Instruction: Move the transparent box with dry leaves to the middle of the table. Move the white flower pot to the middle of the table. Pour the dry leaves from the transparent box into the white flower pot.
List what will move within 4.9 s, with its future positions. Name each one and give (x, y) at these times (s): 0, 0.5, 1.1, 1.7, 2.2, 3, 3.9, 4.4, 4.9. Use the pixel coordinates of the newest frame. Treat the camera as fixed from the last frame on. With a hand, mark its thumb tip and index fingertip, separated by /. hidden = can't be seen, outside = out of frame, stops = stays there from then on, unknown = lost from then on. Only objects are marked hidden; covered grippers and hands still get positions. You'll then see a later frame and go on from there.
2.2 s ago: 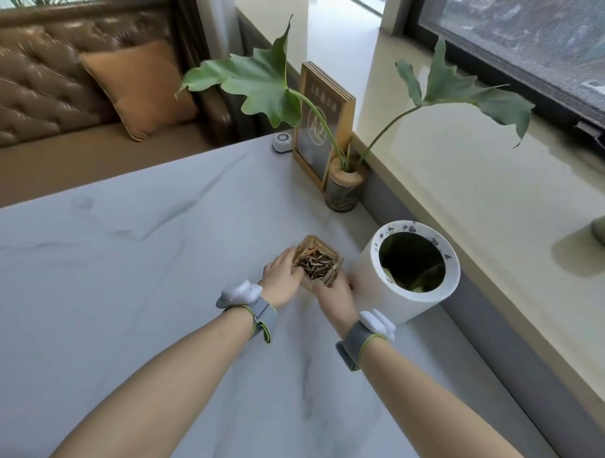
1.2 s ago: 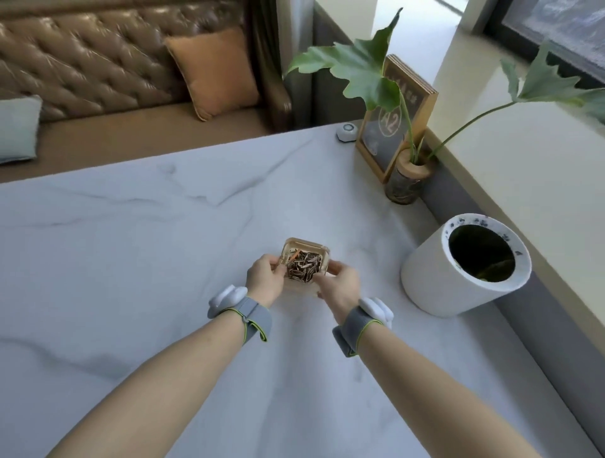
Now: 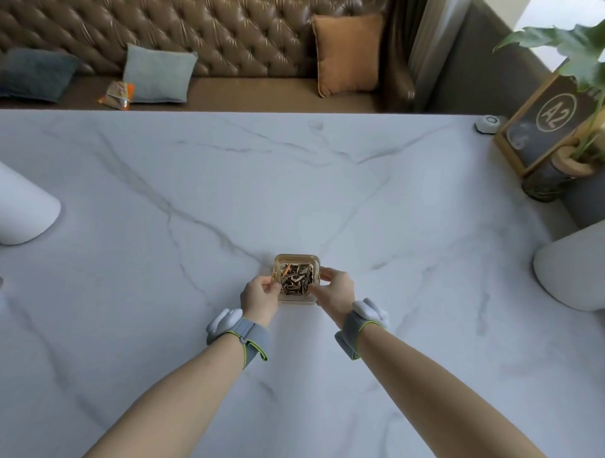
white cylindrical flower pot: (577, 267) (577, 267) (577, 267) (577, 267) (589, 259) (452, 242) (384, 275) (382, 280) (382, 280)
left hand: (277, 285)/(275, 283) (280, 277)/(277, 282) (449, 227)/(425, 209) outside outside/(588, 217) (451, 225)/(443, 210) (362, 262)/(355, 241) (318, 245)/(313, 234) (273, 253)/(271, 247)
right hand: (312, 288)/(311, 271) (311, 283)/(325, 263) (458, 234)/(467, 213) outside outside (515, 244)/(510, 223) (430, 279)/(432, 259) (403, 242)/(397, 231) (291, 262)/(299, 245)

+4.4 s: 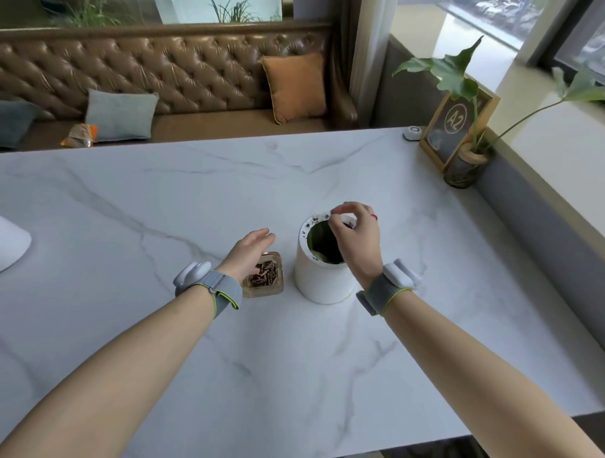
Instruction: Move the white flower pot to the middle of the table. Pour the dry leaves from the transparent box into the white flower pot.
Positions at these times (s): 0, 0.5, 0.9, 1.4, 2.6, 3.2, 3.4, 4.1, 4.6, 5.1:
transparent square box: (264, 275) (264, 275) (262, 274) (260, 276) (293, 212) (320, 204) (323, 205) (350, 218) (350, 217) (332, 206)
bunch of dry leaves: (264, 274) (264, 274) (262, 275) (261, 278) (291, 213) (319, 206) (324, 208) (338, 228) (346, 252) (346, 252)
left hand: (274, 233)/(271, 227) (239, 249)/(238, 247) (242, 260)/(238, 261) (245, 269)/(245, 264) (279, 198)/(283, 213) (313, 193)/(309, 192) (318, 197)/(311, 194) (350, 236)/(348, 202) (349, 236)/(347, 203) (315, 189)/(315, 194)
right hand: (337, 218)/(332, 211) (254, 252)/(261, 240) (274, 280)/(270, 264) (274, 283)/(271, 265) (313, 215)/(309, 199) (345, 199)/(340, 188) (359, 203)/(354, 188) (367, 234)/(348, 223) (365, 230)/(349, 223) (356, 205)/(345, 195)

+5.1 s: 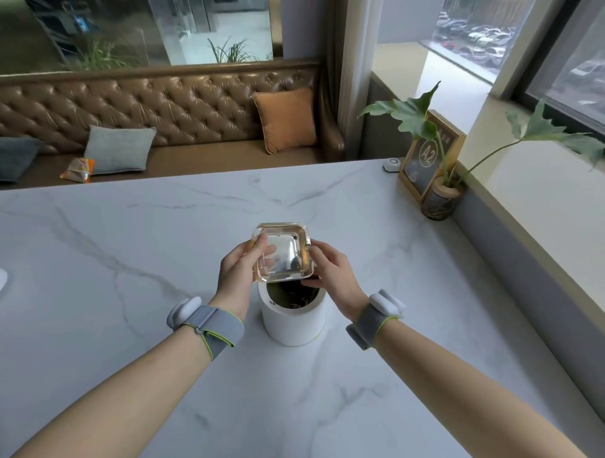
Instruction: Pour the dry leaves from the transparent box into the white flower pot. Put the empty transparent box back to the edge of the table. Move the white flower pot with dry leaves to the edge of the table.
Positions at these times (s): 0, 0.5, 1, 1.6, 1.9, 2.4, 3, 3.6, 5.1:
transparent square box: (284, 252) (368, 242) (434, 236) (428, 243) (423, 240) (423, 234) stops
white cylindrical flower pot: (293, 308) (293, 308) (293, 308) (293, 308) (293, 308) (293, 308) (293, 308) (293, 308) (433, 272)
bunch of dry leaves: (299, 299) hidden hidden hidden hidden hidden hidden hidden (442, 267)
left hand: (266, 236)/(271, 239) (353, 231)/(340, 230) (417, 229)/(413, 229) (416, 241)/(417, 246) (410, 239)/(407, 237) (411, 233)/(409, 234) (363, 178)/(356, 175) (274, 240)/(273, 239) (418, 250)/(408, 251)
right hand: (310, 249)/(303, 239) (390, 248)/(384, 240) (454, 244)/(445, 236) (445, 247)/(434, 243) (441, 243)/(432, 237) (438, 233)/(431, 232) (426, 221)/(425, 207) (323, 273)/(326, 249) (481, 266)/(478, 251)

